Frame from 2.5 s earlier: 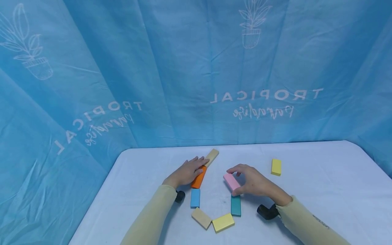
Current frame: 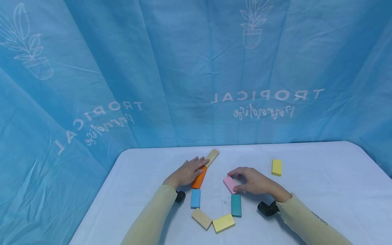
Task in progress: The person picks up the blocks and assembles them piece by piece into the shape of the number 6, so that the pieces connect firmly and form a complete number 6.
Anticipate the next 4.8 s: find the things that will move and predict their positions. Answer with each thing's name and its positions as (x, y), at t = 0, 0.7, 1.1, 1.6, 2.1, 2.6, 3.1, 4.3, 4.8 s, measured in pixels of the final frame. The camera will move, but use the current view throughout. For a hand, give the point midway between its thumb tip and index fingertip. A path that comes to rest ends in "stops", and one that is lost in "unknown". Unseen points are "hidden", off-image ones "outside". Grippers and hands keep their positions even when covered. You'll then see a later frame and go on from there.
right hand: (226, 182) (236, 175) (246, 170) (257, 165) (266, 163) (268, 160) (271, 161) (270, 166) (270, 166)

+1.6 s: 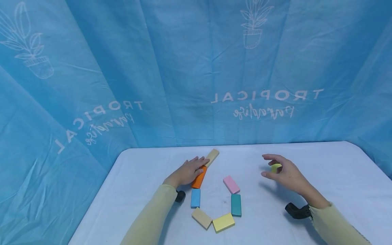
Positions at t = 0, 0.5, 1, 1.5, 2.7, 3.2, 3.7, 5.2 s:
yellow block: (276, 167) (276, 167) (276, 167) (276, 167) (277, 166) (277, 166) (276, 165) (257, 168)
right hand: (257, 164) (266, 162) (268, 160) (271, 161) (270, 166) (270, 166) (269, 165) (249, 168)

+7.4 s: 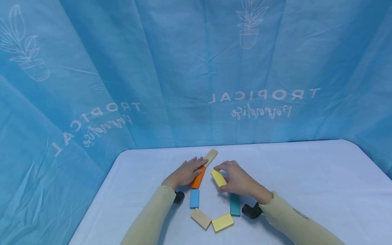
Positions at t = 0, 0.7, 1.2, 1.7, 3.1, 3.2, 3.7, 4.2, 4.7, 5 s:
yellow block: (219, 179) (214, 184) (213, 186) (212, 186) (207, 187) stops
right hand: (211, 179) (207, 185) (206, 186) (208, 184) (205, 186) (205, 186) (212, 178) (224, 180) stops

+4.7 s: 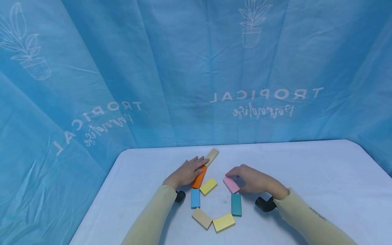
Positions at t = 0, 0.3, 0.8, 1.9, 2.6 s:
right hand: (228, 183) (226, 182) (223, 182) (228, 190) (230, 204)

